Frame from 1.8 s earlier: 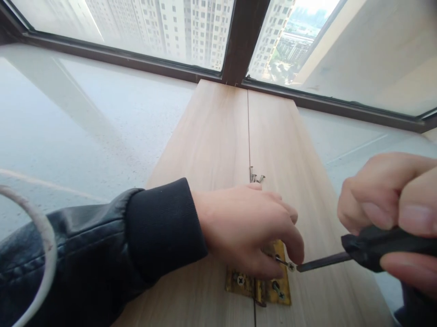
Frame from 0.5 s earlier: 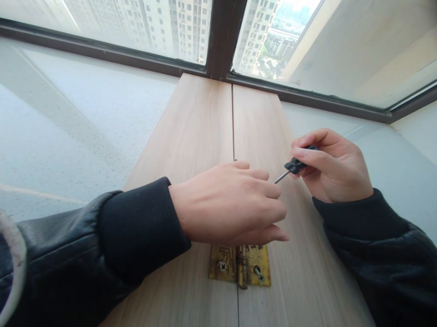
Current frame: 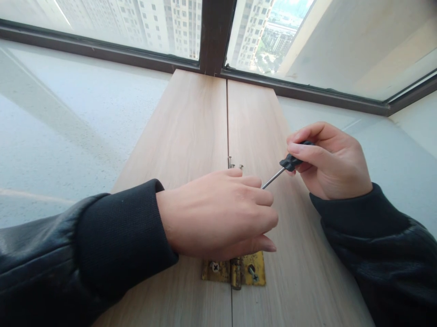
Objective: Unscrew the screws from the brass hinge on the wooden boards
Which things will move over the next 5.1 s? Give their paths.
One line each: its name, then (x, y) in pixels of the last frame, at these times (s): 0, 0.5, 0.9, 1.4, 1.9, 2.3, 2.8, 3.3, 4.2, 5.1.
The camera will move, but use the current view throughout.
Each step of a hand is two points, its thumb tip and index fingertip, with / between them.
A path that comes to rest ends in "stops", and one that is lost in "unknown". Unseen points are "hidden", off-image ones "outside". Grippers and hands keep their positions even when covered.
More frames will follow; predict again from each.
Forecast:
black-handled screwdriver: (288, 163) (287, 164) (287, 164) (287, 164) (287, 164) (286, 164) (286, 165) (280, 164) (277, 165) (276, 167)
left hand: (273, 246)/(248, 235) (276, 252)/(246, 236) (276, 256)/(252, 244) (266, 244)/(248, 248) (267, 251)/(253, 244) (267, 245)/(249, 249) (264, 246)/(251, 252) (262, 251)/(255, 260) (258, 256)/(248, 260) (247, 236)/(234, 244)
right hand: (284, 146)/(296, 142) (283, 147)/(294, 142) (283, 147)/(294, 144) (283, 147)/(294, 143) (283, 147)/(295, 144) (282, 146)/(294, 144) (282, 146)/(295, 144) (276, 145)/(285, 146) (272, 146)/(282, 148) (270, 148)/(281, 151)

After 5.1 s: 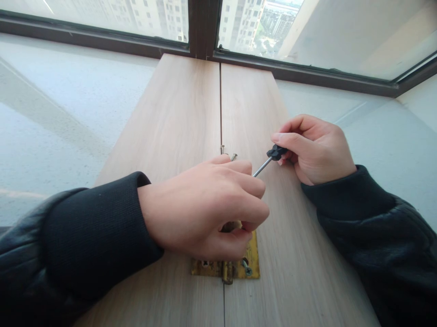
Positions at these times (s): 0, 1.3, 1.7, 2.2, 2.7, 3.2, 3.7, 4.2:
black-handled screwdriver: (274, 154) (274, 156) (274, 157) (273, 156) (282, 159) (285, 161) (282, 170) (304, 131)
small metal screw: hidden hidden hidden hidden (265, 209) (221, 161) (221, 167) (226, 167)
left hand: (244, 225)/(229, 233) (275, 245)/(256, 248) (256, 232)/(246, 238) (259, 235)/(262, 248) (276, 196)/(255, 199) (229, 151)/(219, 157) (218, 159)/(213, 168) (182, 117)/(168, 104)
right hand: (268, 134)/(279, 136) (269, 135)/(279, 139) (268, 136)/(279, 140) (267, 136)/(278, 140) (277, 124)/(286, 135) (284, 136)/(293, 142) (285, 171)/(281, 159) (315, 130)/(307, 133)

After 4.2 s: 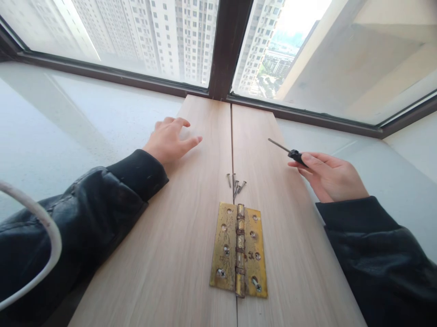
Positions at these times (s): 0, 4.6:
left hand: (198, 136)/(189, 127) (203, 143)/(205, 142)

